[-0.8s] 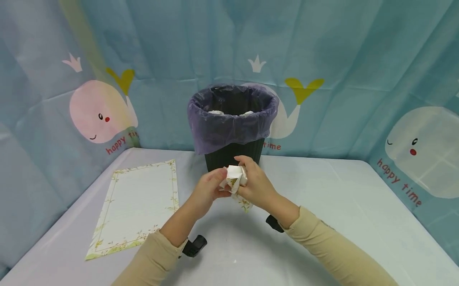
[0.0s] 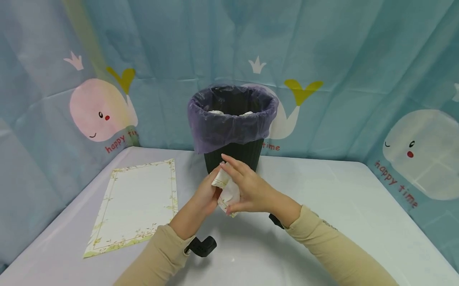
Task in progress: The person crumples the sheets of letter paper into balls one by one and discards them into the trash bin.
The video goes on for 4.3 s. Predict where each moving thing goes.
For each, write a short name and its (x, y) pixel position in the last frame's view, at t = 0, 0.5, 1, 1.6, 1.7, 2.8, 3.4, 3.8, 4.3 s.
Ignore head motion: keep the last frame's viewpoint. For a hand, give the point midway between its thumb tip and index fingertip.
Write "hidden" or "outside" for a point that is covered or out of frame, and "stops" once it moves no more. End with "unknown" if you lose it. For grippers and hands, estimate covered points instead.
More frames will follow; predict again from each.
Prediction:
floral-bordered white letter paper: (227, 191) (238, 173) (239, 170) (234, 170) (235, 171) (232, 171) (231, 168) (231, 170) (238, 162)
left hand: (221, 166) (225, 166) (227, 168) (224, 165) (223, 165) (220, 159) (216, 160) (223, 163) (228, 156)
right hand: (216, 189) (229, 170) (231, 163) (232, 165) (231, 167) (228, 169) (224, 164) (226, 166) (238, 153)

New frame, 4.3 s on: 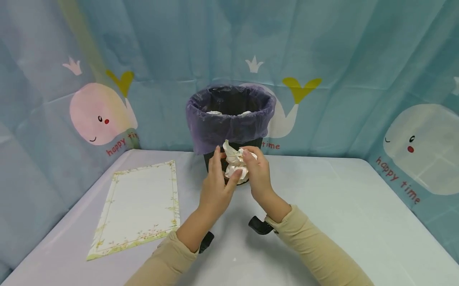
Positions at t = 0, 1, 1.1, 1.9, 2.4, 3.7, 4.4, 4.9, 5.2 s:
floral-bordered white letter paper: (236, 162) (233, 183) (229, 178) (229, 172) (231, 176) (232, 169) (229, 168) (236, 165) (234, 167)
left hand: (225, 156) (224, 168) (222, 166) (220, 163) (223, 163) (226, 164) (222, 165) (227, 167) (228, 168)
right hand: (236, 153) (230, 166) (228, 164) (226, 165) (228, 164) (228, 162) (227, 163) (231, 167) (230, 168)

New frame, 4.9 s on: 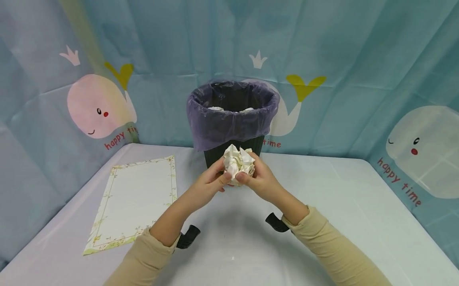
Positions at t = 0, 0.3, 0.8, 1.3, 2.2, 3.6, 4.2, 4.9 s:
floral-bordered white letter paper: (238, 163) (236, 164) (237, 172) (229, 168) (235, 170) (238, 172) (240, 184) (235, 175)
left hand: (229, 165) (230, 166) (228, 174) (219, 165) (230, 171) (226, 178) (233, 183) (223, 172)
right hand: (233, 165) (232, 166) (231, 169) (224, 169) (232, 159) (232, 158) (232, 174) (229, 175)

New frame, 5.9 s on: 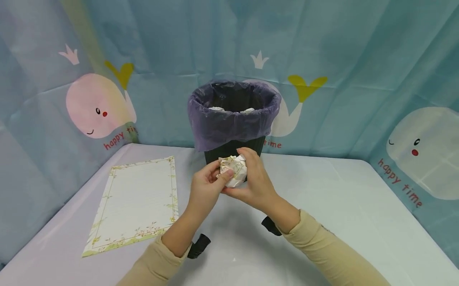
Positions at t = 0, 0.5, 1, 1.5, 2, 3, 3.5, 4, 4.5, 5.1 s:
floral-bordered white letter paper: (233, 170) (234, 177) (231, 179) (232, 187) (237, 180) (234, 182) (234, 179) (236, 175) (234, 170) (238, 174)
left hand: (228, 168) (230, 179) (225, 176) (228, 179) (233, 178) (231, 181) (226, 178) (228, 176) stops
right hand: (224, 171) (227, 183) (222, 179) (218, 187) (224, 182) (224, 184) (218, 186) (223, 178) (225, 170) (228, 172)

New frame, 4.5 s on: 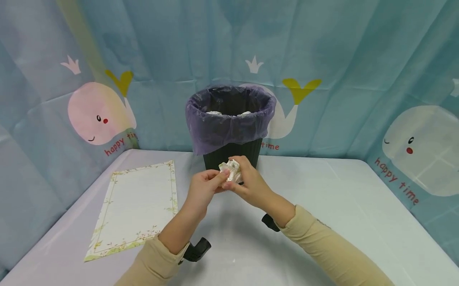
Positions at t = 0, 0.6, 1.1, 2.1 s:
floral-bordered white letter paper: (231, 171) (235, 175) (244, 162) (267, 117)
left hand: (225, 176) (227, 178) (200, 145) (186, 101)
right hand: (222, 172) (225, 174) (235, 161) (267, 114)

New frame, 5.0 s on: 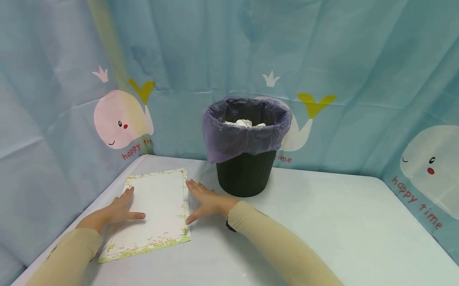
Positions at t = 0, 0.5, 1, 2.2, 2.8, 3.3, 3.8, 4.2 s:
floral-bordered white letter paper: (152, 211) (155, 208) (168, 211) (217, 197) (247, 182) (277, 185) (260, 185) (278, 183)
left hand: (132, 205) (137, 209) (159, 204) (201, 202) (224, 177) (252, 182) (229, 171) (237, 179)
right hand: (180, 202) (175, 214) (174, 209) (205, 198) (238, 184) (243, 186) (237, 189) (230, 192)

